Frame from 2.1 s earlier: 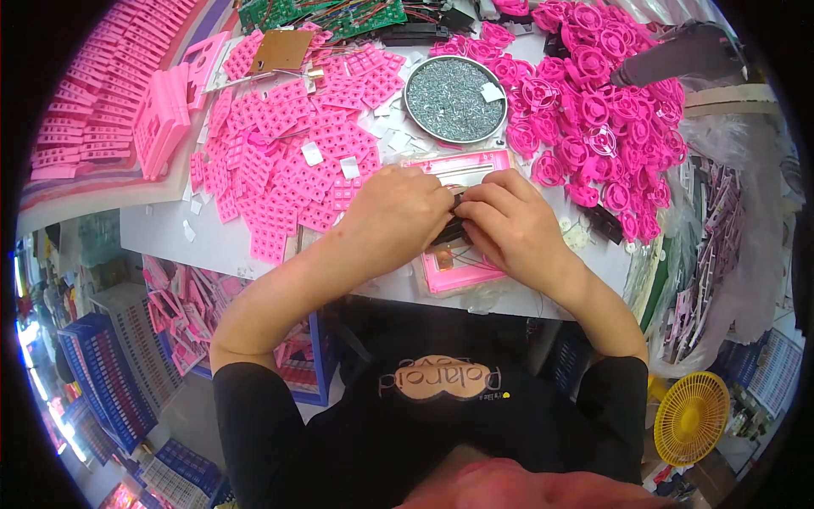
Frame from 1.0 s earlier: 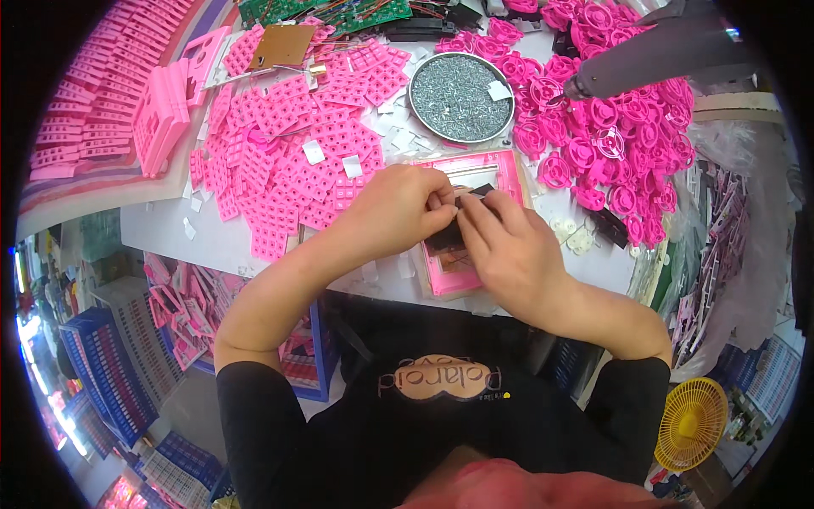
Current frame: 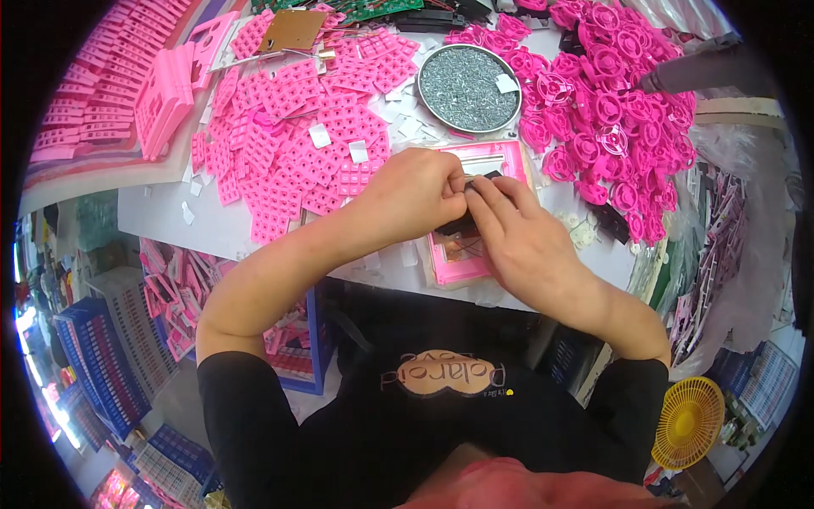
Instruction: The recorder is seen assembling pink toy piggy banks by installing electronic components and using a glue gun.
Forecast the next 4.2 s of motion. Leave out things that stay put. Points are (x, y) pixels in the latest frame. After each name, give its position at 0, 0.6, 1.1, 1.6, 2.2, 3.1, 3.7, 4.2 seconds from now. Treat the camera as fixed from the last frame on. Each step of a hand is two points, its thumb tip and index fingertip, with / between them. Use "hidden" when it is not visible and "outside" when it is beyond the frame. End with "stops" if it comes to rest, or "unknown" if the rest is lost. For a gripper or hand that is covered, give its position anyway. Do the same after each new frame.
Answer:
gray electric screwdriver: (706, 69) (628, 25) (649, 96) (669, 283) (629, 242) (671, 141) hidden hidden
black plastic motor module: (466, 214) (484, 200) (484, 200) (484, 200) (466, 206) (472, 197) (472, 166) (466, 158)
left hand: (455, 202)/(449, 192) (470, 102)/(463, 95) (475, 185)/(477, 178) (470, 241)/(476, 230) (459, 234)/(447, 207) (453, 230)/(447, 205) (455, 229)/(438, 169) (450, 221)/(444, 170)
right hand: (497, 236)/(478, 190) (622, 7)/outside (570, 139)/(558, 72) (563, 302)/(578, 241) (500, 222)/(514, 183) (494, 223)/(488, 141) (485, 153)/(495, 139) (494, 175)/(494, 150)

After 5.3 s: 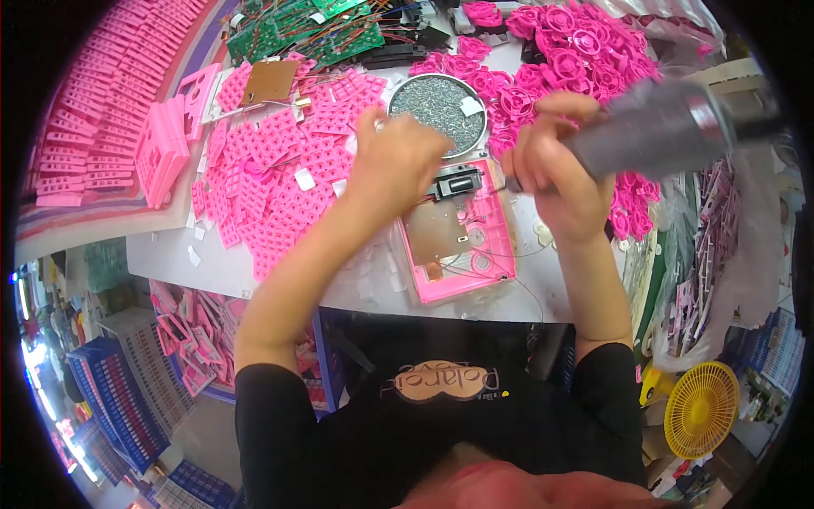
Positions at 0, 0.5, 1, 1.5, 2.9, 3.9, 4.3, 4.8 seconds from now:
gray electric screwdriver: (630, 137) (628, 210) (545, 142) (642, 39) stops
pink piggy bank panel with electronics: (457, 230) (457, 230) (457, 230) (349, 273) hidden hidden hidden hidden
black plastic motor module: (453, 186) (453, 186) (453, 186) (306, 242) hidden hidden hidden hidden
pink piggy bank front panel: hidden hidden hidden hidden hidden (256, 45) (458, 273) (420, 226)
left hand: (437, 157)/(442, 149) (456, 220)/(455, 204) (450, 199)/(447, 179) (307, 263)/(299, 243) (447, 309)/(465, 260) (326, 127)/(234, 66) (417, 288)/(382, 213) (381, 253)/(382, 214)
right hand: (531, 143)/(525, 95) (531, 215)/(527, 160) (455, 154)/(466, 146) (566, 122)/(559, 82) (479, 220)/(482, 213) (477, 234)/(476, 183) (510, 303)/(490, 266) (667, 182)/(668, 169)

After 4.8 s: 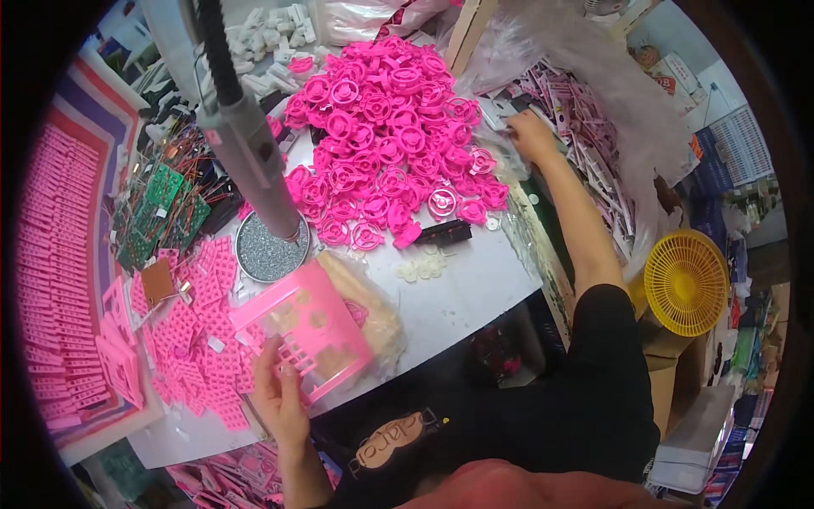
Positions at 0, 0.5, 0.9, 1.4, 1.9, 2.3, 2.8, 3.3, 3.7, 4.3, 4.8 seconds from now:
pink piggy bank front panel: (305, 331) (319, 299) (312, 311) (309, 308) (305, 339) (308, 336) (314, 338) (312, 337) (280, 338) (290, 311) (331, 318)
Hello Kitty printed faceplate: (496, 117) (441, 186) (347, 303) (292, 311) (292, 353) (301, 355) (308, 354) (314, 353) (287, 349) (294, 325) hidden
left hand: (289, 367)/(274, 338) (292, 331)/(292, 302) (280, 331)/(302, 297) (253, 327)/(249, 308) (292, 372)/(209, 335) (321, 367)/(235, 326) (332, 363)/(241, 332) (267, 338)/(238, 320) (224, 344)/(237, 334) (254, 365)/(266, 348) (299, 351)/(300, 326)
right hand: (512, 134)/(506, 123) (494, 193)/(481, 184) (351, 368)/(311, 352) (329, 343)/(310, 301) (337, 333)/(313, 313) (322, 345)/(297, 310) (325, 365)/(299, 312) (328, 344)/(296, 313) (345, 356)/(321, 339) (356, 335)/(338, 324) (361, 301)/(324, 274)

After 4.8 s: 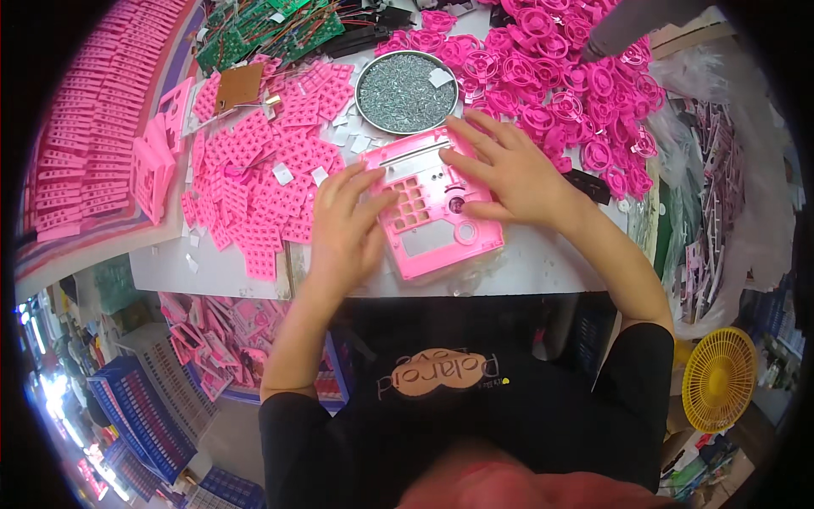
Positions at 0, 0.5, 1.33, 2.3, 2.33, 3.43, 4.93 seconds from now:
gray electric screwdriver: (636, 20) (636, 20) (636, 20) (636, 20) (636, 20) (636, 20) (596, 222)
left hand: (378, 222)/(397, 195) (428, 259)/(444, 225) (505, 264)/(501, 261) (429, 254)/(434, 227) (428, 255)/(434, 228) (409, 100)/(403, 96) (457, 234)/(453, 230)
right hand: (472, 202)/(449, 154) (519, 173)/(517, 135) (524, 211)/(525, 206) (477, 204)/(478, 193) (473, 205)/(474, 195) (531, 157)/(554, 124) (505, 247)/(510, 181)

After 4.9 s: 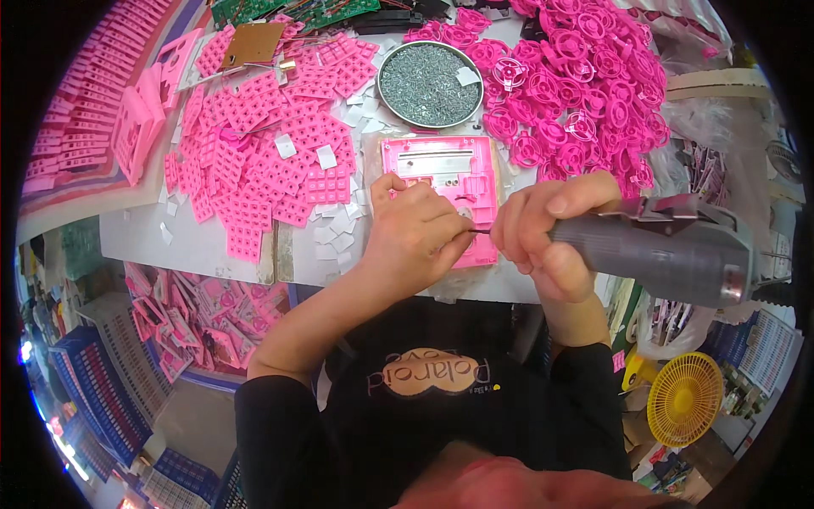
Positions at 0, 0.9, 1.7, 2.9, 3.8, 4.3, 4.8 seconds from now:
gray electric screwdriver: (636, 252) (563, 241) (674, 66) stops
pink button keypad: hidden hidden (369, 213) hidden hidden (416, 205) (416, 205)
brown circuit board with wires: (253, 45) (253, 45) (253, 45) (263, 44) (383, 238) (339, 206) (403, 275)
left hand: (463, 237)/(462, 232) (459, 241)/(456, 227) (349, 223)/(352, 203) (239, 55)/(219, 64) (339, 231)/(330, 195) (310, 205)/(343, 173) (398, 275)/(418, 266)
right hand: (548, 261)/(563, 199) (466, 224)/(483, 206) (493, 205)/(544, 156) (414, 286)/(407, 206) (412, 223)/(415, 224) (403, 185)/(388, 190) (491, 300)/(479, 264)

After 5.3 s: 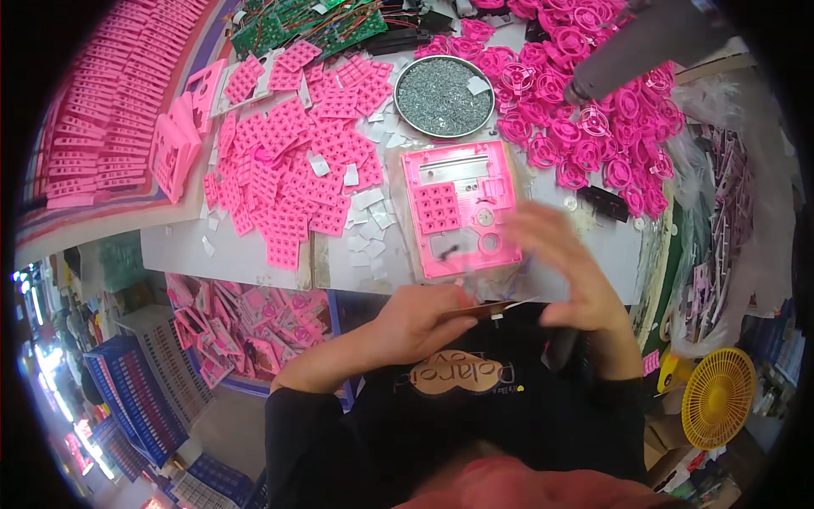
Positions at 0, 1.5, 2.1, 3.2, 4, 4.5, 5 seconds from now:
gray electric screwdriver: (646, 46) (646, 46) (646, 46) (651, 261) (556, 177) (596, 204) (605, 189)
brown circuit board with wires: (481, 309) (442, 206) stops
left hand: (466, 322)/(477, 303) (437, 112)/(432, 104) (433, 67)/(422, 68) (460, 255)/(465, 251) (449, 237)/(443, 236) (460, 229)/(460, 221) (460, 170)/(454, 151)
right hand: (519, 282)/(512, 236) (456, 256)/(447, 211) (516, 175)/(507, 143) (593, 321)/(572, 242) (452, 186)/(470, 172) (512, 244)/(492, 187) (536, 212)/(517, 167)

